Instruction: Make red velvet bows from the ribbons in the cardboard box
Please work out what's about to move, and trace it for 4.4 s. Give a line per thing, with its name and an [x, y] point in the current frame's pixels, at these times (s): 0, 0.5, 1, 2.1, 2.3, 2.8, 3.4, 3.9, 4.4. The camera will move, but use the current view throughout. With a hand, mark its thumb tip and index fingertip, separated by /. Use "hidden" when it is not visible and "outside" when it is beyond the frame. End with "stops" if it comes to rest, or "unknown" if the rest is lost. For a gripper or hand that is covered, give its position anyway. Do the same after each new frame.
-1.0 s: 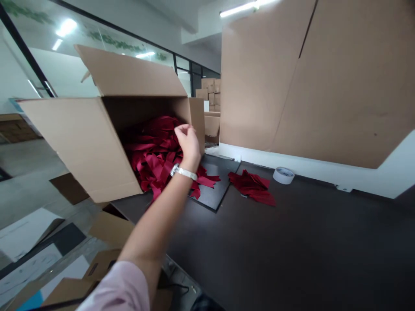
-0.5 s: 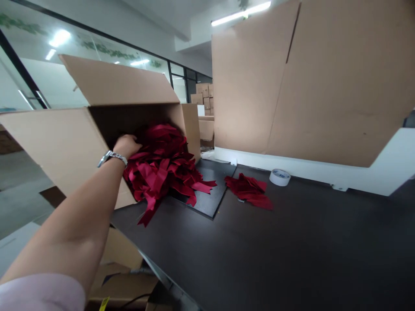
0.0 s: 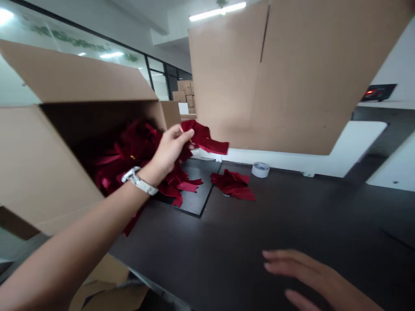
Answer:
dark red velvet bow with gold tie: [189, 136] [263, 196] [276, 282] [257, 233] stops
short red velvet strip: hidden hidden hidden hidden hidden [251, 198] [259, 210] [246, 204] [223, 190]
short red velvet strip: hidden hidden hidden hidden hidden [251, 198] [259, 209] [258, 205] [258, 205]
short red velvet strip: hidden hidden hidden hidden hidden [251, 198] [259, 207] [263, 206] [252, 185]
left hand: [193, 131]/[188, 138] [255, 194]/[257, 199] [222, 186]/[222, 188] [251, 226]/[251, 230] [250, 223]/[251, 227] [246, 207]/[247, 211] [258, 219]/[253, 215] [247, 206]/[242, 205] [225, 192]/[221, 196]
right hand: [281, 280]/[263, 256] [267, 201]/[264, 193] [274, 275]/[267, 275] [259, 200]/[258, 204] [259, 201]/[256, 201] [255, 199]/[254, 202] [259, 224]/[259, 225] [269, 210]/[274, 215] [254, 187]/[259, 188]

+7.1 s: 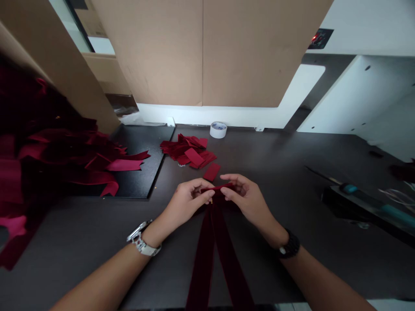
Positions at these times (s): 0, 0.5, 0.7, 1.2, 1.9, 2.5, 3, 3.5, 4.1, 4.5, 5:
short red velvet strip: [217, 188] [218, 189] [218, 189] [225, 189] [221, 183] [226, 192] [221, 199] [225, 196] [224, 197] [220, 191] [221, 189]
left hand: [215, 192]/[215, 192] [212, 190]/[212, 192] [212, 190]/[212, 193] [216, 192]/[215, 198] [213, 188]/[211, 194] [211, 214]/[210, 204] [213, 210]/[215, 204] [214, 206]/[217, 199] [222, 214]/[215, 200] [218, 209]/[213, 196] [213, 207]/[215, 195]
right hand: [221, 190]/[220, 180] [224, 184]/[230, 194] [224, 184]/[233, 196] [215, 196]/[211, 186] [220, 189]/[219, 183] [223, 199]/[220, 190] [215, 211]/[221, 210] [219, 207]/[221, 205] [218, 210]/[223, 206] [217, 198]/[217, 200] [218, 194]/[215, 193]

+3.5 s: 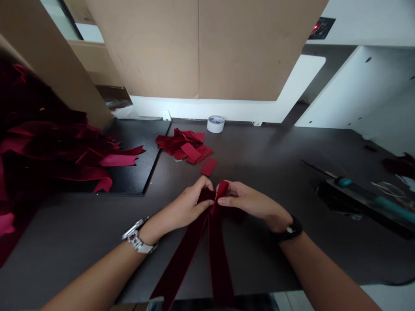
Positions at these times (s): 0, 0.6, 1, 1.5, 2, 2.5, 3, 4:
dark red velvet bow with gold tie: [212, 205] [212, 202] [211, 198] [213, 198] [221, 202] [229, 209] [209, 192] [213, 194]
short red velvet strip: [221, 191] [220, 192] [216, 186] [217, 183] [217, 182] [212, 184] [207, 187] [212, 189]
left hand: [210, 201]/[212, 193] [218, 208]/[211, 195] [214, 203]/[209, 191] [209, 202]/[211, 190] [212, 200]/[215, 196] [214, 207]/[222, 202] [207, 191]/[205, 194] [212, 192]/[210, 195]
right hand: [215, 202]/[217, 200] [214, 204]/[219, 200] [213, 192]/[213, 194] [214, 189]/[211, 188] [213, 190]/[213, 190] [213, 194]/[205, 189] [209, 214]/[209, 204] [209, 196]/[214, 199]

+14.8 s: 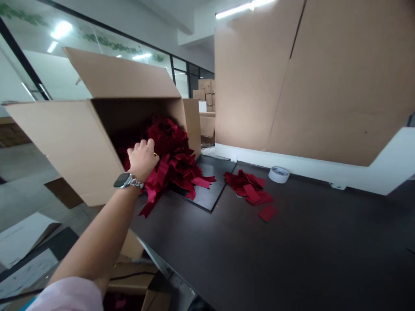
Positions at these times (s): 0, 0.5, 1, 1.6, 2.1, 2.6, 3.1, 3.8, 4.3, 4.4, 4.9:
dark red velvet bow with gold tie: [158, 155] [156, 143] [275, 215] [284, 268] [278, 246] stops
short red velvet strip: [267, 213] [267, 213] [267, 213] [267, 213] [273, 218] [287, 225] [291, 222] [290, 225] [290, 226] [288, 230] [291, 233]
left hand: [157, 155]/[155, 148] [158, 144]/[150, 144] [280, 227]/[258, 227] [228, 175]/[230, 182] [268, 196]/[263, 208] [285, 228]/[282, 219] [285, 227]/[285, 226] [287, 230]/[284, 230] [287, 230]/[283, 230] [289, 232]/[286, 234] [288, 235]/[284, 242]

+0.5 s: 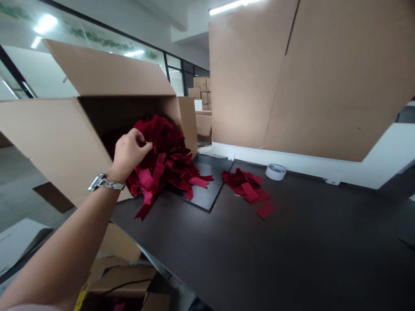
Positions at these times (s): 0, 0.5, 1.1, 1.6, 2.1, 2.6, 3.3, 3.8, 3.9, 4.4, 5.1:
dark red velvet bow with gold tie: [152, 143] [276, 215] [285, 268] [278, 244] stops
short red velvet strip: [265, 210] [265, 210] [265, 210] [271, 216] [287, 223] [290, 220] [289, 222] [289, 224] [287, 228] [290, 231] [296, 227]
left hand: [153, 144]/[145, 145] [281, 227]/[258, 228] [227, 174]/[228, 182] [266, 195]/[262, 207] [285, 226]/[281, 217] [284, 225]/[285, 224] [286, 228]/[284, 228] [286, 228]/[282, 228] [288, 230]/[285, 232] [288, 233]/[284, 240] [290, 225]/[291, 239]

